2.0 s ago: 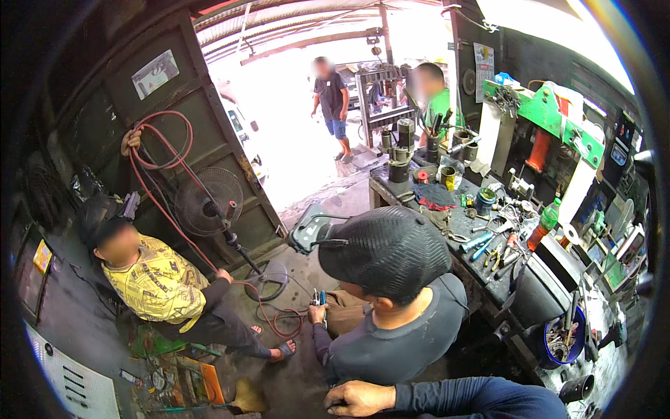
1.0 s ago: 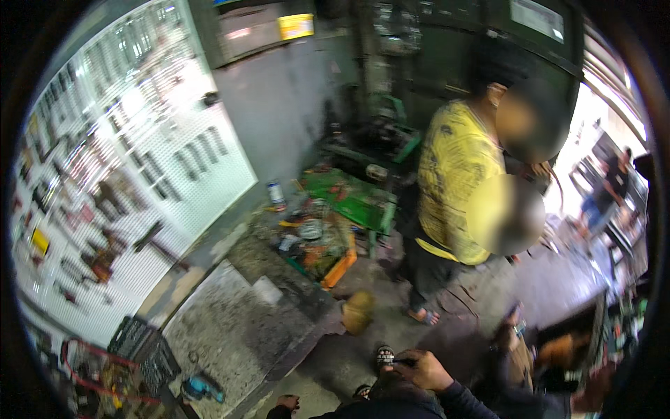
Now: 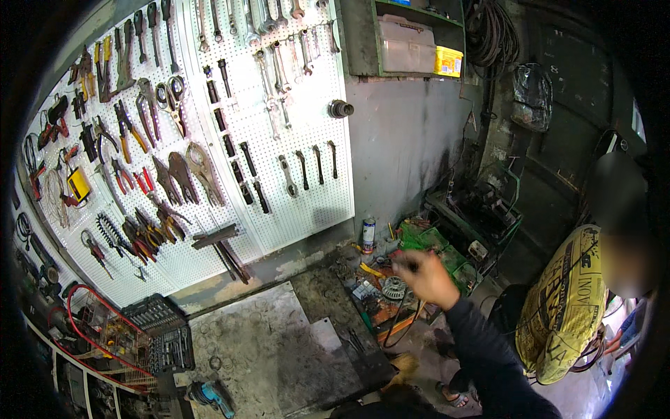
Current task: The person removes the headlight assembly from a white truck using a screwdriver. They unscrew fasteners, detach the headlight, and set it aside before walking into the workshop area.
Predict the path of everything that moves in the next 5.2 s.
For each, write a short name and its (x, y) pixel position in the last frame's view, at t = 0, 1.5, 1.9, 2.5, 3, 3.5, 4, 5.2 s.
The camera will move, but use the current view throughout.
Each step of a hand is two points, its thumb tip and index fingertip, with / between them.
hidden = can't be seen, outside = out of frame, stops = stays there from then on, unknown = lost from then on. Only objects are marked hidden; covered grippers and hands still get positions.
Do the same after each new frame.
small metal wrench: (332, 38) (332, 38) (331, 38) (343, 21) (393, 260) (451, 367) (445, 414) (511, 416)
left hand: outside (291, 398)/(291, 396) (292, 398)/(292, 396) (299, 372)/(299, 371) (297, 405)/(298, 405) (310, 387)/(310, 389) (306, 397)/(307, 398) (390, 387)/(384, 385)
right hand: (395, 271)/(397, 263) (337, 54)/(342, 54) (328, 45)/(336, 45) (334, 34)/(340, 34) (391, 265)/(391, 265) (446, 373)/(447, 376) (446, 417)/outside outside

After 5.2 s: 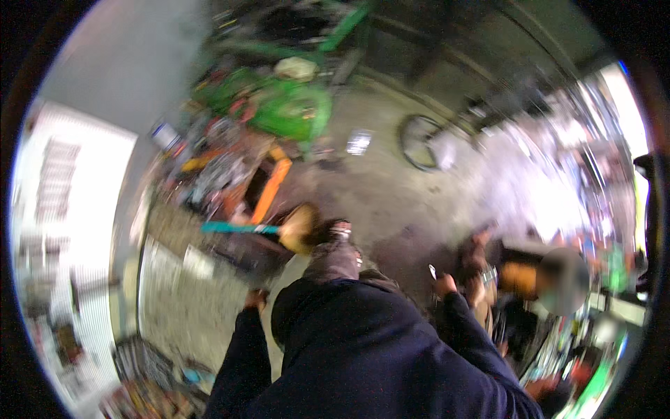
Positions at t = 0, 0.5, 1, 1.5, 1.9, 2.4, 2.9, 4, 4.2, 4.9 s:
small metal wrench: (433, 273) (475, 246) (541, 225) (558, 175) (573, 156) (575, 144) (565, 131) (522, 84) (518, 70) (520, 35)
left hand: (266, 288)/(263, 284) (349, 168)/(347, 168) (539, 195)/(535, 188) (578, 166)/(575, 161) (574, 134)/(570, 130) (575, 108)/(571, 105) (553, 75)/(549, 72) (490, 54)/(487, 55) (486, 47)/(484, 47) (504, 22)/(504, 21)
right hand: (429, 280)/(435, 280) (470, 252)/(470, 254) (538, 228)/(532, 230) (557, 177)/(554, 181) (571, 158)/(569, 160) (574, 144)/(573, 147) (563, 129)/(563, 133) (521, 84)/(521, 86) (516, 70)/(516, 72) (521, 33)/(521, 32)

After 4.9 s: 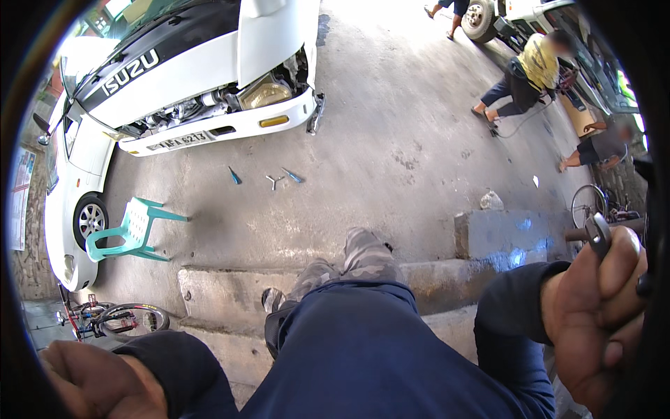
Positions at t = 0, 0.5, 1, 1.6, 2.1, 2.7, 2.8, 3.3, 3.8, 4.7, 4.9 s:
small metal wrench: (598, 237) (386, 61) (332, 83) (332, 121) (358, 92) (390, 97) (401, 98) hidden hidden (378, 96) (381, 97)
dark-framed eyeglasses: hidden (337, 68) (304, 82) (322, 93) (334, 100) (376, 90) (377, 96) (379, 90) (381, 84) (380, 104) (380, 95)
left hand: outside (292, 79)/(283, 74) (295, 68)/(295, 60) (293, 108)/(290, 105) (336, 105)/(332, 101) (376, 97)/(375, 94) (377, 101)/(378, 97) (391, 92)/(392, 77) (385, 92)/(381, 96) (381, 111)/(383, 111) (379, 106)/(379, 103)

